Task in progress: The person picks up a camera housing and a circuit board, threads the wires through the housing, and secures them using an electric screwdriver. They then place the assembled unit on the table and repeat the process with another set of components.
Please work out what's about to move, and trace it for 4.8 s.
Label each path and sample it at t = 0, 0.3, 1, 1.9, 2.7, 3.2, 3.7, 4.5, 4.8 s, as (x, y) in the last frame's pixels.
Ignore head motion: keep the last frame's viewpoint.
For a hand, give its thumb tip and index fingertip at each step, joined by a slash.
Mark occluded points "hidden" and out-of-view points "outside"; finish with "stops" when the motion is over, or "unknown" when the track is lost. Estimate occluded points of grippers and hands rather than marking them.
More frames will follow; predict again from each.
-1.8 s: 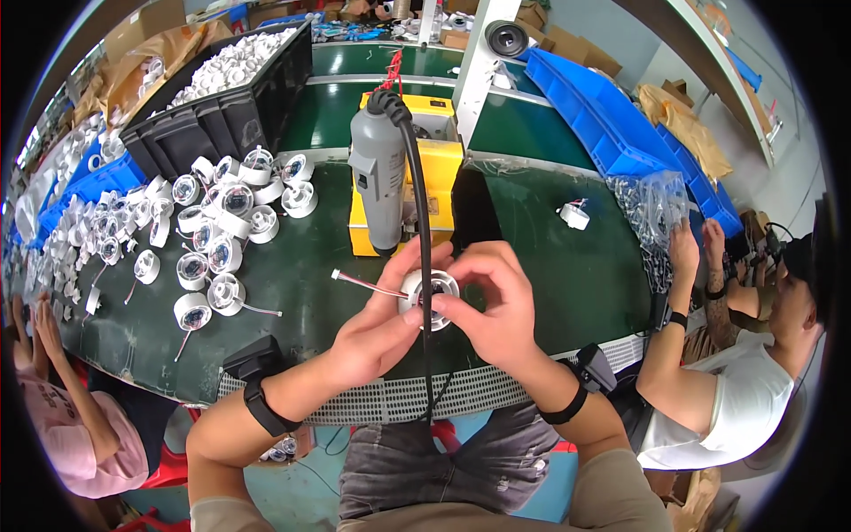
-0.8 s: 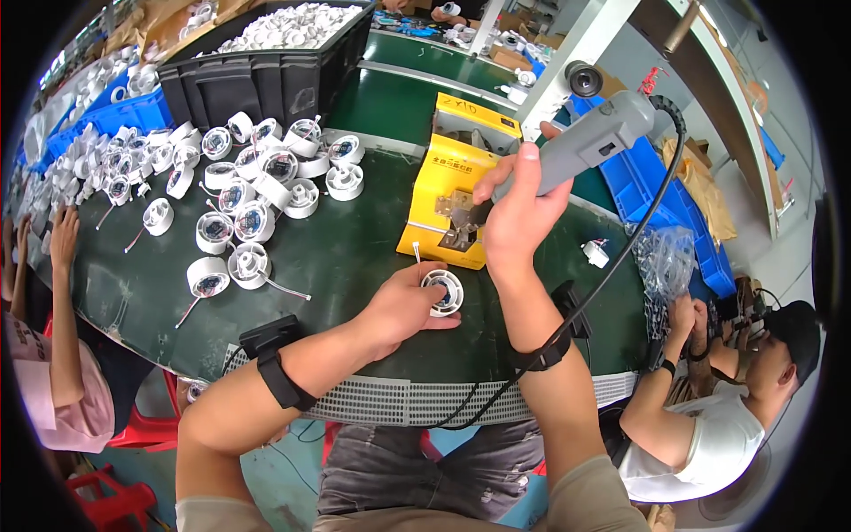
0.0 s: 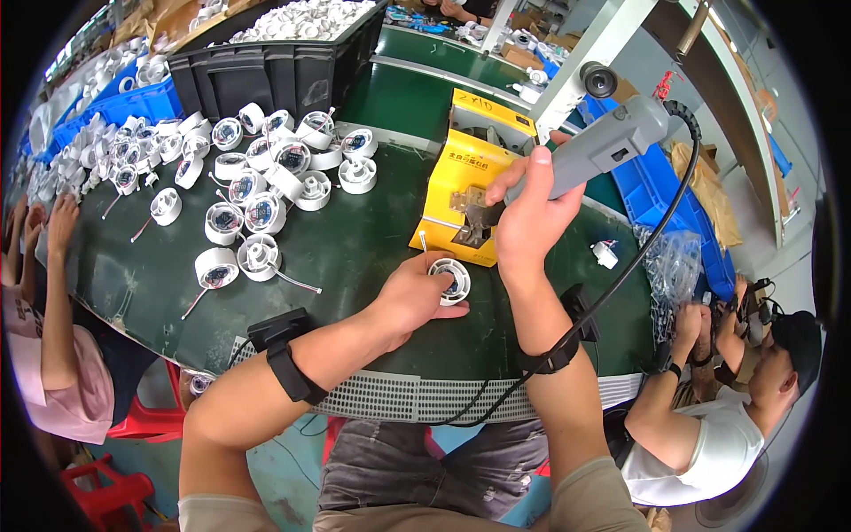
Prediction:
grey electric screwdriver: (592, 149) (592, 151) (580, 200) (480, 173) stops
white camera housing with wired board: (448, 281) (446, 279) (447, 278) hidden (308, 232) stops
white camera housing with wired board: (605, 254) (605, 254) (605, 254) (606, 252) (477, 318) (465, 303) (466, 300) (487, 296) (489, 299)
left hand: (452, 274)/(455, 263) (451, 272)/(456, 262) (449, 270)/(459, 262) (305, 156)/(274, 131) (496, 299)/(492, 290) (461, 250)/(480, 282) (459, 254)/(481, 277) (476, 271)/(492, 256) (482, 287)/(499, 260)
right hand: (544, 150)/(550, 134) (539, 155)/(544, 141) (522, 210)/(526, 183) (590, 244)/(610, 236) (502, 306)/(506, 284) (490, 313)/(492, 305) (475, 323)/(487, 323) (504, 303)/(499, 289) (490, 306)/(497, 288)

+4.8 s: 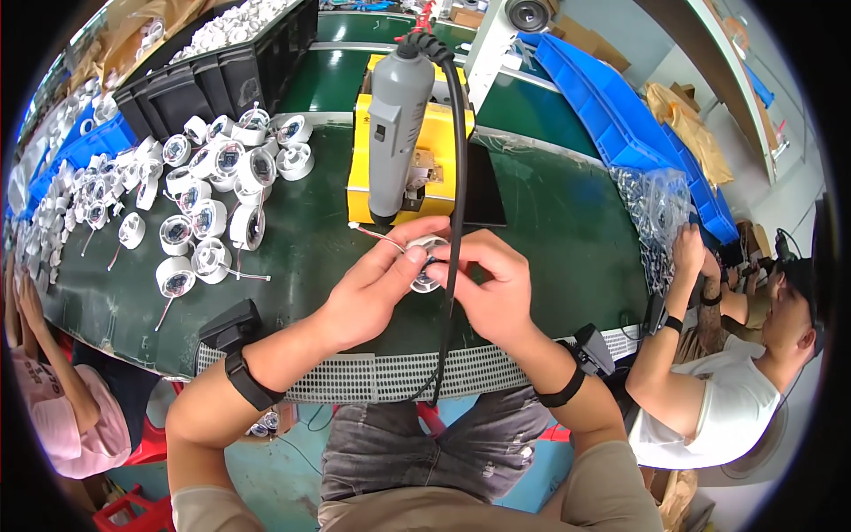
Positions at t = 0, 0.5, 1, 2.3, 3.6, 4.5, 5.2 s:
grey electric screwdriver: (395, 136) (395, 136) (529, 90) (492, 136) (465, 155) (395, 130) (395, 130)
white camera housing with wired board: (425, 263) (420, 265) (406, 259) (398, 248) (260, 168) (271, 192) (271, 192)
left hand: (419, 252)/(440, 221) (421, 261)/(430, 241) (407, 249)/(411, 241) (397, 238)/(407, 234) (289, 196)/(279, 181) (331, 191)/(324, 179) (387, 259)/(365, 266)
right hand: (436, 272)/(440, 251) (437, 235)/(449, 209) (454, 108)/(493, 69) (423, 165)/(450, 124) (437, 229)/(472, 171) (499, 132)/(502, 128) (551, 217)/(567, 203)

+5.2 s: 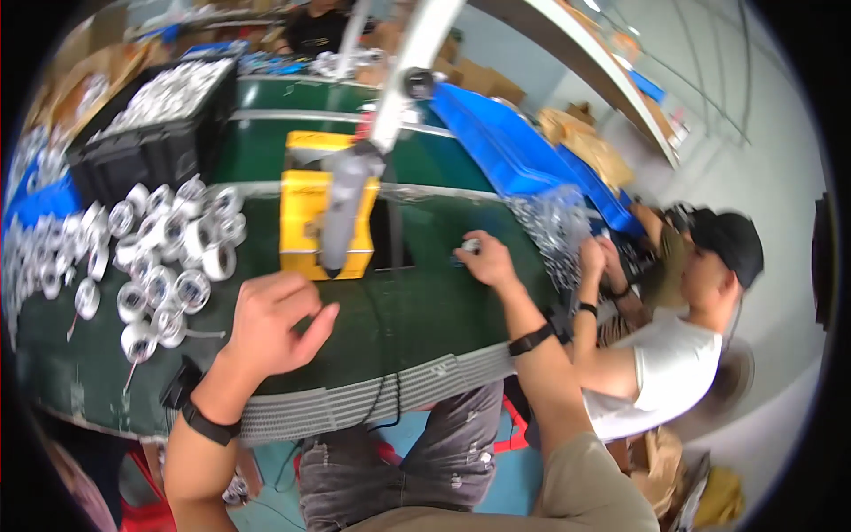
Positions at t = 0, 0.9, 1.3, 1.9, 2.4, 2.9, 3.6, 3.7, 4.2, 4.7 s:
grey electric screwdriver: (343, 206) (343, 206) (343, 206) (343, 206) (343, 206) (343, 206) (343, 206) (343, 206) (420, 155) (407, 153)
white camera housing with wired board: (471, 247) (334, 300) (337, 311) (343, 310) (335, 299) (351, 314) (343, 326) (337, 324) (336, 318) (334, 312)
left hand: (322, 307)/(306, 315) (335, 330)/(342, 270) (345, 345)/(345, 279) (334, 309)/(344, 276) (320, 302)/(331, 279) (348, 327)/(341, 266) (348, 324)/(351, 299) (342, 320)/(349, 302) (336, 312)/(342, 296) (330, 307)/(335, 293)
right hand: (456, 252)/(469, 237) (377, 302)/(359, 299) (375, 320)/(378, 326) (363, 321)/(365, 326) (379, 305)/(379, 285) (359, 328)/(362, 311) (362, 299)/(360, 285) (358, 270)/(366, 242) (385, 167)/(386, 135) (370, 157)/(377, 141)

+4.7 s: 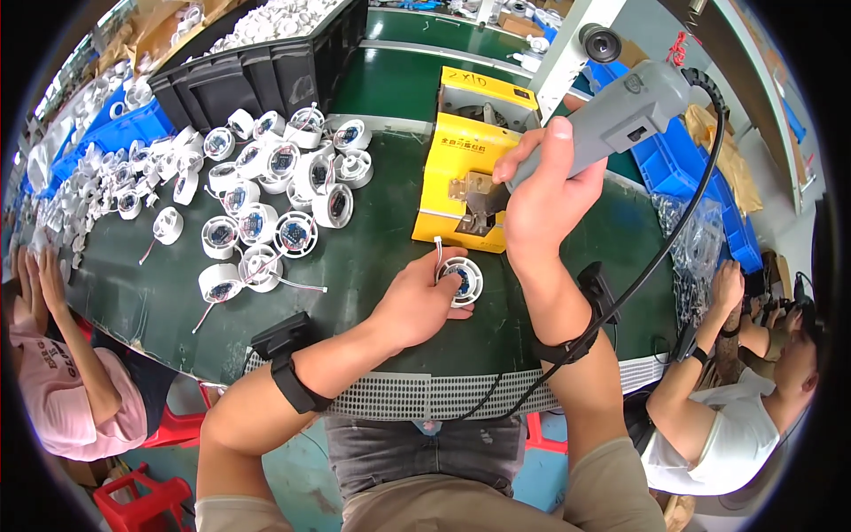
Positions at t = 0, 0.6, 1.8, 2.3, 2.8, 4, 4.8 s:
grey electric screwdriver: (605, 129) (598, 145) (559, 197) (503, 175) stops
white camera housing with wired board: (459, 281) (453, 270) (438, 274) (335, 148) stops
white camera housing with wired board: hidden (643, 237) (643, 237) (622, 219) (500, 279) (491, 311) (473, 288)
left hand: (457, 276)/(464, 259) (452, 266)/(458, 250) (440, 264)/(449, 257) (350, 184)/(343, 172) (479, 317)/(486, 247) (477, 324)/(509, 279) (452, 248)/(477, 255)
right hand: (558, 119)/(562, 100) (554, 143)/(551, 122) (507, 228)/(490, 175) (618, 228)/(635, 225) (480, 311)/(511, 292) (541, 292)/(532, 293) (493, 302)/(503, 295)

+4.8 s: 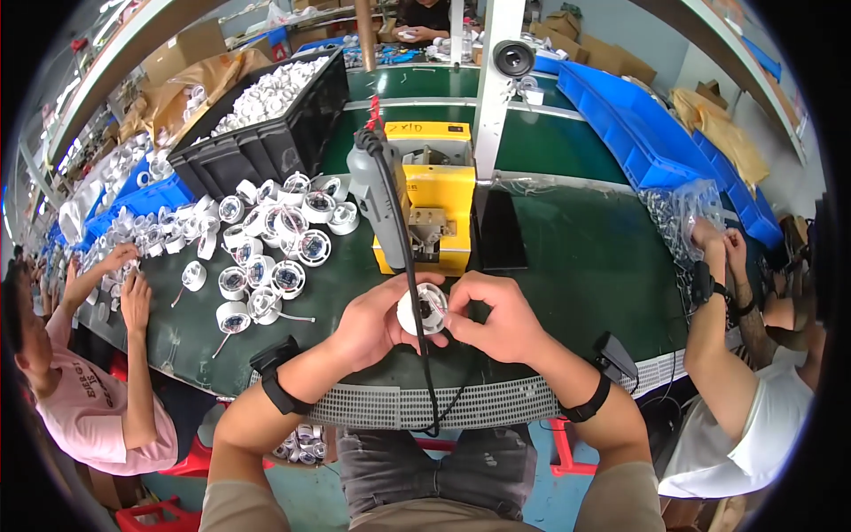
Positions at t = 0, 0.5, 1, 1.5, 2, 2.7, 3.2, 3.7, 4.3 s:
grey electric screwdriver: (379, 199) (379, 199) (379, 199) (379, 199) (379, 199) (379, 199) (382, 186) (455, 139) (456, 153)
white camera housing with wired board: (422, 310) (455, 310) (437, 300) (429, 302) (433, 308) (432, 316) (427, 318) (427, 313) (418, 306)
left hand: (406, 279)/(438, 284) (438, 290)/(464, 279) (420, 287)/(444, 265) (416, 299)/(439, 258) (416, 304)/(438, 262) (438, 320)/(446, 279) (433, 316)/(440, 293) (431, 308)/(441, 295) (423, 298)/(430, 290)
right hand: (450, 323)/(458, 315) (474, 303)/(478, 294) (488, 304)/(492, 276) (448, 308)/(448, 292) (443, 313)/(451, 300) (448, 304)/(442, 281) (390, 226)/(409, 172) (470, 135)/(450, 130) (464, 150)/(445, 146)

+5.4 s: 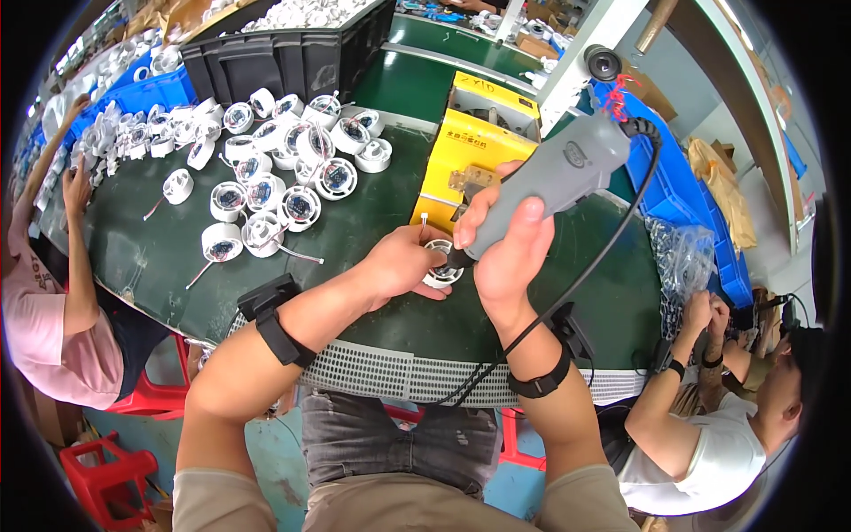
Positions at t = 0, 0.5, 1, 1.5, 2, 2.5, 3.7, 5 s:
grey electric screwdriver: (552, 180) (564, 187) (502, 170) (469, 154) (460, 150) stops
white camera housing with wired board: (440, 263) (313, 126) hidden hidden hidden hidden hidden hidden
white camera housing with wired board: hidden hidden hidden (661, 246) (642, 239) (580, 240) (506, 286) (513, 274)
pile of white camera housings: (279, 168) (279, 168) (269, 150) (217, 134) (214, 162) stops
left hand: (444, 254)/(452, 252) (340, 162)/(323, 117) (365, 172)/(370, 142) (276, 158)/(280, 136) (370, 197)/(372, 191) (479, 268)/(482, 267) (474, 272)/(475, 269) (489, 271)/(497, 224)
right hand: (542, 202)/(501, 170) (539, 199)/(519, 174) (464, 191)/(475, 177) (435, 194)/(465, 162) (622, 214)/(648, 223) (555, 246)/(599, 202) (519, 279)/(513, 293) (532, 293)/(536, 283)

